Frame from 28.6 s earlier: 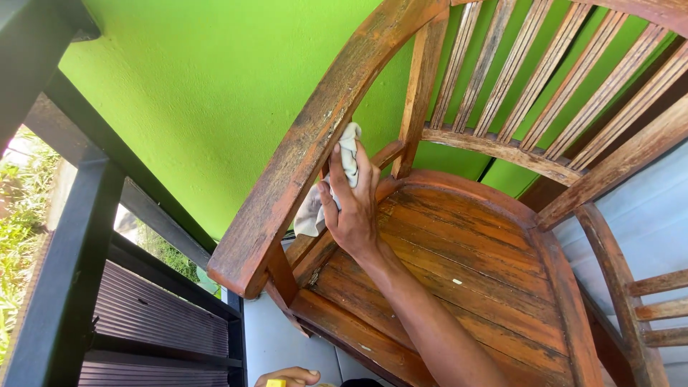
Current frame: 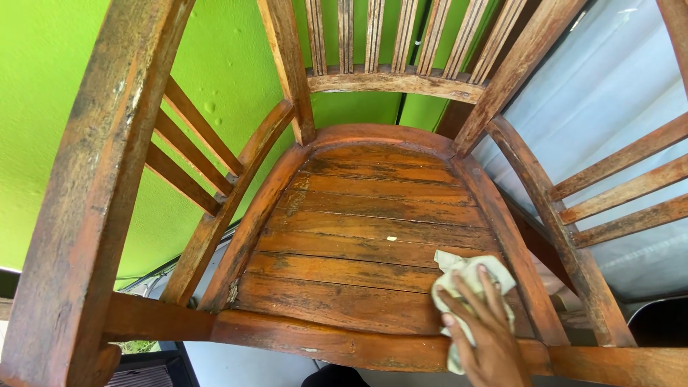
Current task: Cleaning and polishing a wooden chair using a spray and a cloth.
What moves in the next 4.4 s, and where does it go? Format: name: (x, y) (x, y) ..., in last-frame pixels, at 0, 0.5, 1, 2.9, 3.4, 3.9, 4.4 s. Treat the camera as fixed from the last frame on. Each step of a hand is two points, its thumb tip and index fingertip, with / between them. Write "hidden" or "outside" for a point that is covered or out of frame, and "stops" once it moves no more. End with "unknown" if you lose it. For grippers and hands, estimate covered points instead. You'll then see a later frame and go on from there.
off-white cleaning cloth: (471, 292) (367, 235) (409, 228) (454, 152) (387, 291) (395, 289) (394, 260)
white spray bottle with yellow nozzle: hidden hidden hidden (264, 230) outside outside (300, 313)
right hand: (451, 321)/(437, 295) (399, 194)/(371, 171) (452, 233)/(448, 219) unknown

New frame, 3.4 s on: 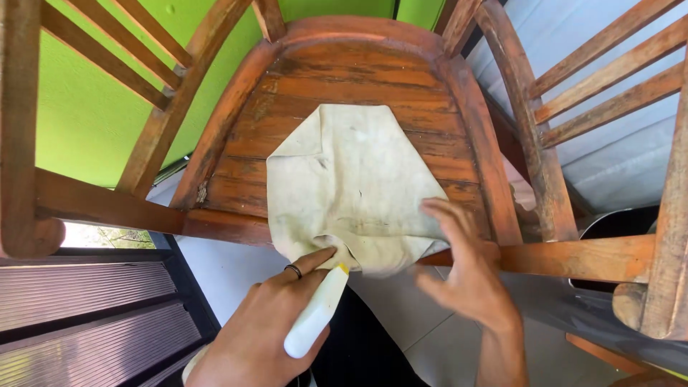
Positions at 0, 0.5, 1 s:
off-white cleaning cloth: (349, 188) (354, 184) (360, 158)
white spray bottle with yellow nozzle: (315, 314) (287, 301) (262, 206)
left hand: (313, 329)/(333, 282) (300, 308)/(320, 272) (273, 235)/(268, 195)
right hand: (419, 274)/(421, 213) (444, 230)/(439, 218) (427, 212)/(451, 182)

